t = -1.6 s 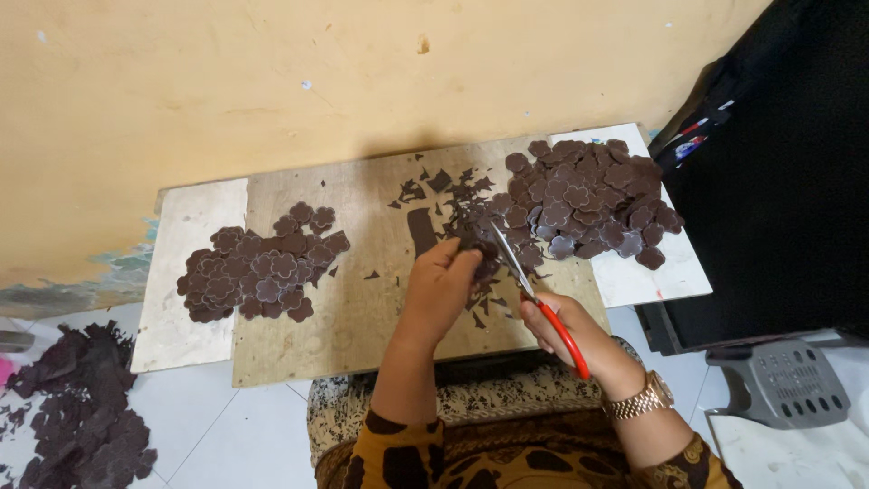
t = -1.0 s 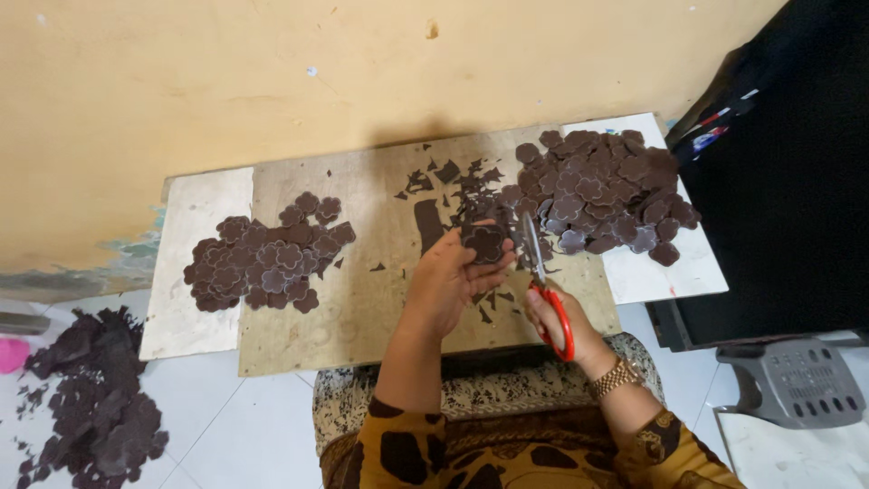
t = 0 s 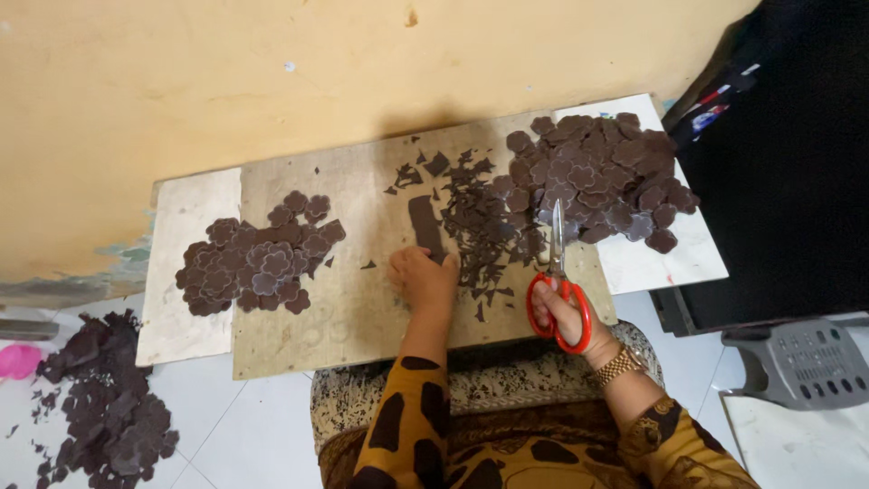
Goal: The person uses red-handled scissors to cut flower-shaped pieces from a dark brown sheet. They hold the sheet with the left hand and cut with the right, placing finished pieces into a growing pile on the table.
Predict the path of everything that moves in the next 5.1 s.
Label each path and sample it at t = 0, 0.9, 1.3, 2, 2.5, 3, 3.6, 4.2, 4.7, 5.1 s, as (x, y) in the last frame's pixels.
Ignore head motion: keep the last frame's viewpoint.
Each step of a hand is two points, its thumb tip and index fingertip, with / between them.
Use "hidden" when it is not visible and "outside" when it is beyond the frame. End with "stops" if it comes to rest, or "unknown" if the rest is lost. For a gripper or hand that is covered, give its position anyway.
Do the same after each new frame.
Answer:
red-handled scissors: (557, 272) (537, 235) (579, 200) (630, 201) (701, 198) (638, 233) (613, 246) (695, 253) (695, 257) (611, 243)
dark brown strip with flower outlines: (426, 228) (460, 244) (474, 239) (542, 229) (583, 129) (519, 202) (565, 258) (562, 250) (504, 247) (476, 252)
left hand: (450, 256)/(420, 248) (441, 256)/(417, 212) (452, 262)/(441, 222) (474, 244)/(486, 242) (545, 186)/(562, 195) (530, 236)/(541, 226) (528, 269)/(538, 200) (510, 303)/(529, 230) (521, 243)/(532, 235) (529, 250)/(531, 240)
right hand: (533, 279)/(544, 305) (503, 251)/(497, 259) (524, 215)/(539, 223) (549, 234)/(573, 238) (586, 225)/(611, 231) (563, 267)/(576, 273) (569, 275)/(573, 296) (602, 252)/(625, 262) (605, 260)/(622, 265) (550, 276)/(570, 284)

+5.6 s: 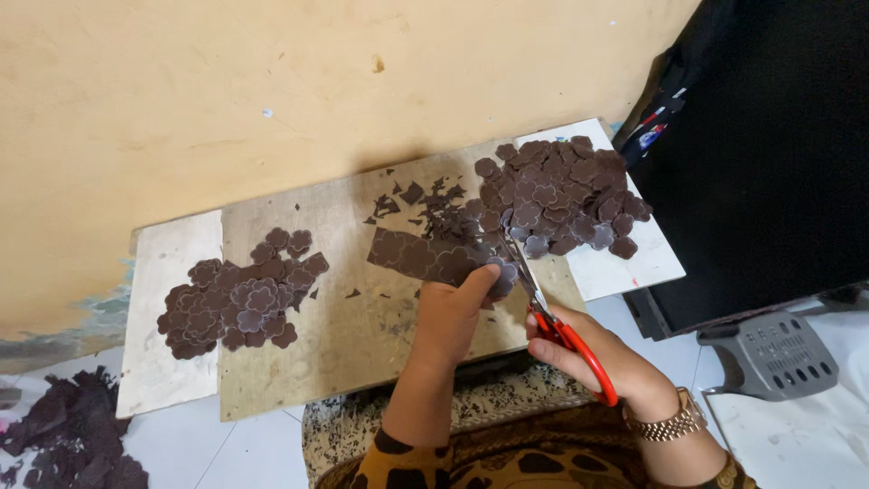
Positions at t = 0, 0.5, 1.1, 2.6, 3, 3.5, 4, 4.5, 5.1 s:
dark brown strip with flower outlines: (441, 261) (439, 261) (438, 261) (517, 232) (525, 234) (538, 242) (537, 230) (533, 233) (524, 239)
left hand: (489, 268)/(496, 266) (489, 270)/(496, 267) (490, 272)/(493, 265) (508, 292)/(492, 231) (506, 278)/(503, 251) (505, 269)/(499, 257) (507, 265)/(499, 253) (490, 269)/(494, 252) (501, 273)/(491, 257)
right hand: (528, 347)/(535, 343) (532, 347)/(544, 346) (545, 331)/(560, 352) (557, 335)/(547, 348) (551, 329)/(549, 346) (534, 346)/(528, 341) (513, 331)/(519, 334) (527, 327)/(528, 333) (522, 338)/(521, 334)

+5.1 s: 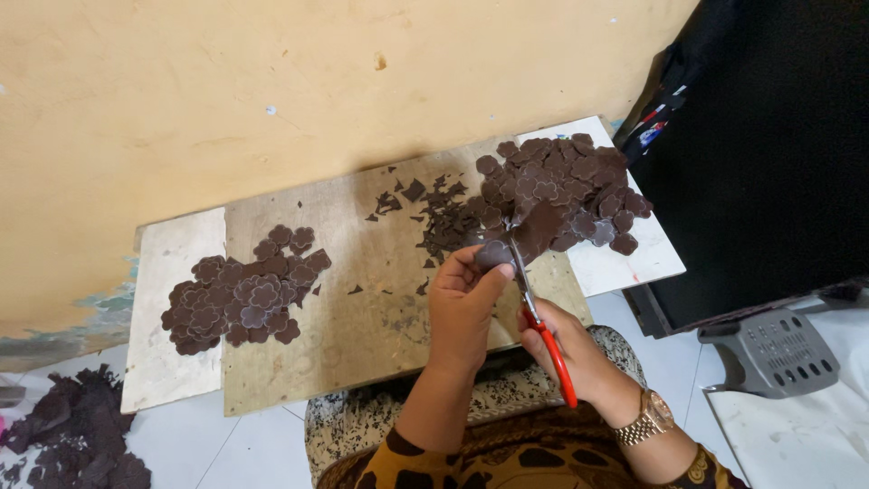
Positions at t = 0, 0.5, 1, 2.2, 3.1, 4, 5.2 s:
right hand: (523, 333)/(522, 330) (540, 340)/(521, 341) (525, 344)/(528, 346) (539, 341)/(536, 348) (538, 331)/(545, 352) (545, 332)/(547, 354) (534, 331)/(547, 354)

